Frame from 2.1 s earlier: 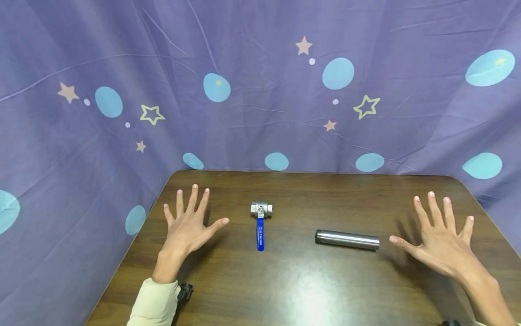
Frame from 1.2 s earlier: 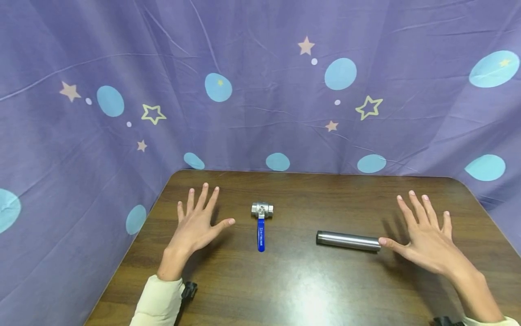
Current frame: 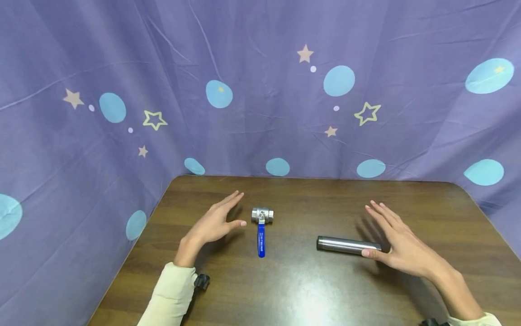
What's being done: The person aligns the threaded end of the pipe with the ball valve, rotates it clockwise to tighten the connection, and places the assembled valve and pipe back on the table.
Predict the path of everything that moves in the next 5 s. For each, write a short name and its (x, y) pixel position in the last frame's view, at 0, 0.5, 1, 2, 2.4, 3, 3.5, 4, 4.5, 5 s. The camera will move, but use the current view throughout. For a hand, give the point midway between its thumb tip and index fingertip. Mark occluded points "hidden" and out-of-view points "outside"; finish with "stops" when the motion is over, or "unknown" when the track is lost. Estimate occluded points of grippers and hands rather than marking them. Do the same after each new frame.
left hand: (238, 208) (242, 208) (248, 209) (253, 213) (255, 213) stops
right hand: (357, 229) (354, 230) (352, 234) (346, 241) (344, 242) (341, 246) (340, 246) (340, 246) (340, 246) (343, 240)

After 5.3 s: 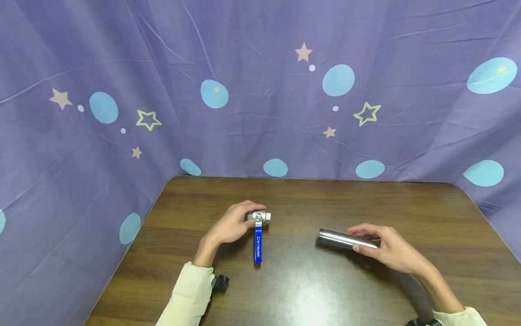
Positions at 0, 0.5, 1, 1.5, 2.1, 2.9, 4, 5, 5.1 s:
steel ball valve with blue handle: (260, 220) (257, 225) (263, 226) (269, 224) (274, 223) (283, 221) stops
threaded steel pipe: (350, 241) (349, 239) (344, 235) (338, 231) (333, 227) (329, 223) stops
left hand: (255, 215) (253, 218) (257, 220) (263, 220) (268, 218) (277, 217) stops
right hand: (344, 241) (345, 240) (342, 235) (337, 230) (331, 227) (329, 224) stops

